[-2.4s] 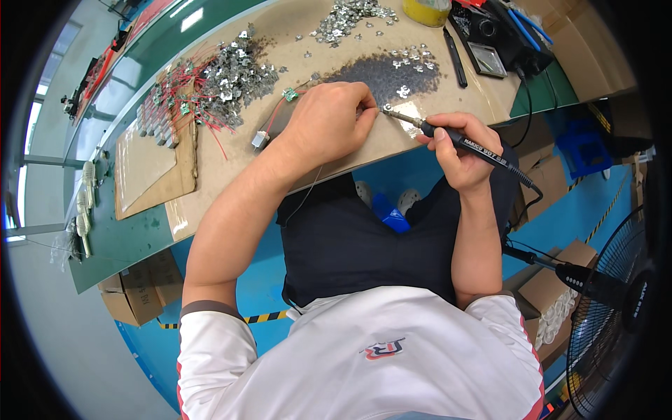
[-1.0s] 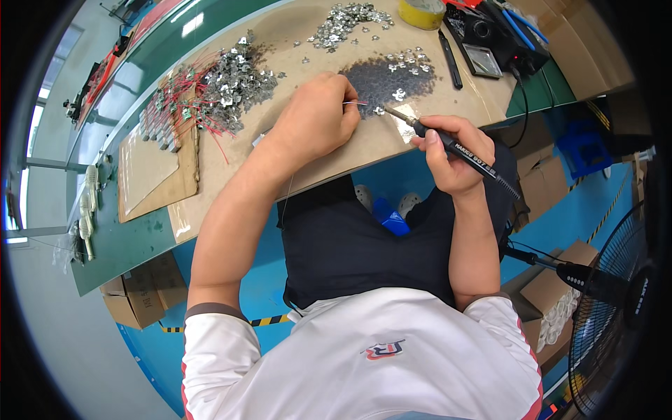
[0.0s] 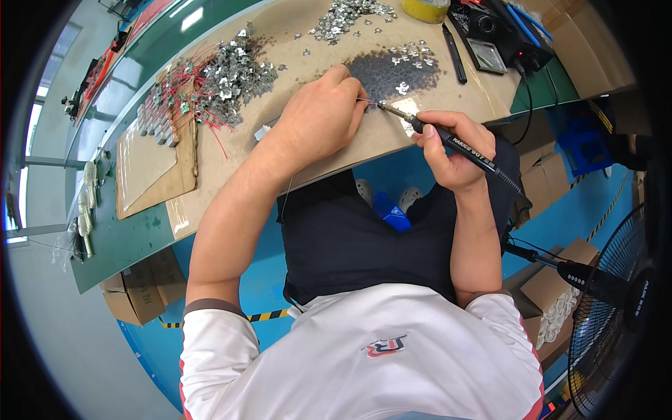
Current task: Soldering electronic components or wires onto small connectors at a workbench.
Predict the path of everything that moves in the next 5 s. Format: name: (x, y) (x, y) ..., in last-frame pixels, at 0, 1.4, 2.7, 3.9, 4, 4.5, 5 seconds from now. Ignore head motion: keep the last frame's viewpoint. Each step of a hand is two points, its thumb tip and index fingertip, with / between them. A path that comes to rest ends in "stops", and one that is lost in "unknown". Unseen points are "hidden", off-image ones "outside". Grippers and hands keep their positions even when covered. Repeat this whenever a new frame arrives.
black soldering iron: (439, 133) (437, 65) (430, 87) (455, 100) stops
right hand: (426, 123)/(425, 115) (401, 49)/(386, 32) (408, 87)/(402, 65) (467, 76)/(446, 84) stops

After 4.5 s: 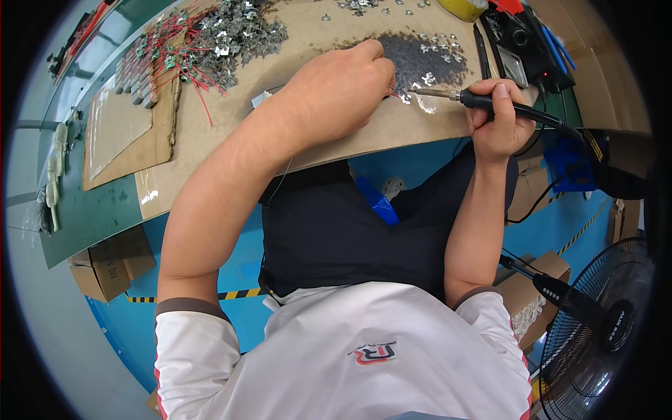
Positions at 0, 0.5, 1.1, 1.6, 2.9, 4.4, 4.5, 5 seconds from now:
black soldering iron: (481, 102) (480, 102) (484, 94) (445, 80) (429, 82) (408, 80) (407, 81) (495, 80)
thin solder wire: (285, 174) (285, 175) (287, 169) hidden hidden hidden hidden (280, 112)
small motor with red wires and green board: (260, 100) (262, 100) (262, 98) (315, 72) hidden hidden hidden hidden
small silver metal contact: (416, 87) (416, 87) (416, 87) hidden hidden (373, 87) stops
left hand: (380, 89)/(380, 82) (381, 90)/(380, 82) (380, 91)/(378, 83) (276, 79)/(260, 64) (149, 58)/(139, 64) (282, 101)/(273, 79) (279, 74)/(268, 60) (346, 4)/(335, 13)
right hand: (501, 83)/(475, 83) (497, 82)/(472, 84) (501, 79)/(476, 76) (425, 78)/(423, 61) (412, 91)/(407, 66) (391, 86)/(378, 60) (391, 87)/(379, 60) (491, 75)/(481, 48)

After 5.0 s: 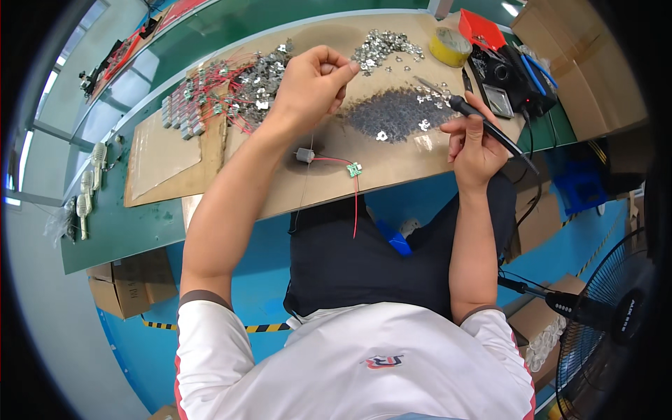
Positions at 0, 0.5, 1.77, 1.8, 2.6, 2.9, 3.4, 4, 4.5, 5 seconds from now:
black soldering iron: (476, 117) (454, 151) (436, 158) (436, 158) (446, 152) (441, 138) (404, 155) (411, 154) (407, 166) (445, 150)
thin solder wire: (310, 157) (313, 181) (317, 184) (317, 184) (317, 174) (286, 192) (295, 187) (301, 189) (308, 199) (303, 197)
small motor with red wires and green board: (334, 160) (334, 160) (334, 160) (334, 160) (334, 160) (352, 171) (367, 148) (369, 146) (317, 177) (366, 152)
left hand: (356, 70)/(348, 77) (358, 129)/(356, 127) (361, 136)/(358, 136) (362, 136)/(358, 136) (359, 117)/(357, 114) (350, 184)/(363, 156) (364, 159)/(358, 142) (373, 156)/(374, 142) (364, 135)/(355, 135) (358, 138)/(353, 135)
right hand: (471, 113)/(463, 92) (447, 138)/(445, 129) (431, 162)/(425, 149) (431, 163)/(425, 149) (441, 147)/(438, 136) (429, 138)/(426, 117) (379, 159)/(380, 137) (388, 151)/(387, 133) (387, 158)/(387, 143) (439, 137)/(434, 128)

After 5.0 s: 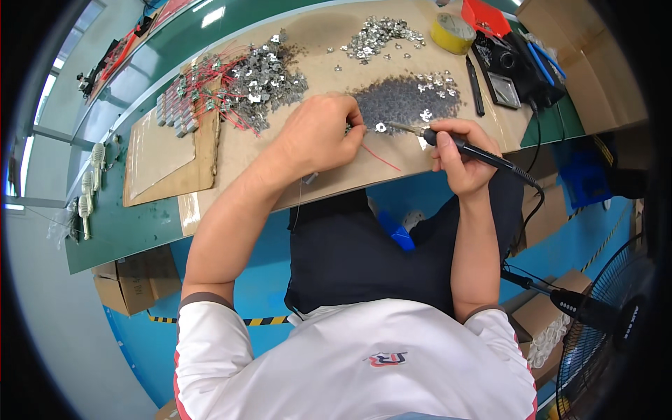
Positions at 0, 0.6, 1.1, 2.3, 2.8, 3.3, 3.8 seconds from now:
right hand: (442, 130)/(437, 119) (431, 145)/(429, 135) (431, 149)/(427, 138) (435, 121)/(432, 106) (421, 126)/(418, 111) (436, 129)/(430, 118) (420, 129)/(418, 110)

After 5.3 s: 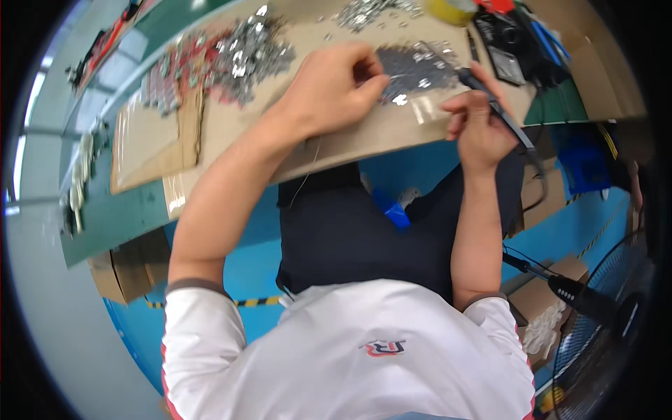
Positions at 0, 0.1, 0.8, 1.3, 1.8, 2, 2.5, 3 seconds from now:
black soldering iron: (485, 97) (501, 95) (480, 130) (468, 132) stops
thin solder wire: (314, 160) (309, 177) (323, 152) stops
left hand: (383, 83)/(375, 78) (393, 75)/(386, 70) (379, 93)/(375, 89) (378, 97)/(373, 96) (379, 98)/(374, 98) (380, 99)/(375, 99) (385, 100)/(376, 97) (381, 82)/(382, 83)
right hand: (478, 87)/(470, 63) (504, 88)/(488, 68) (475, 113)/(471, 106) (462, 120)/(458, 113) stops

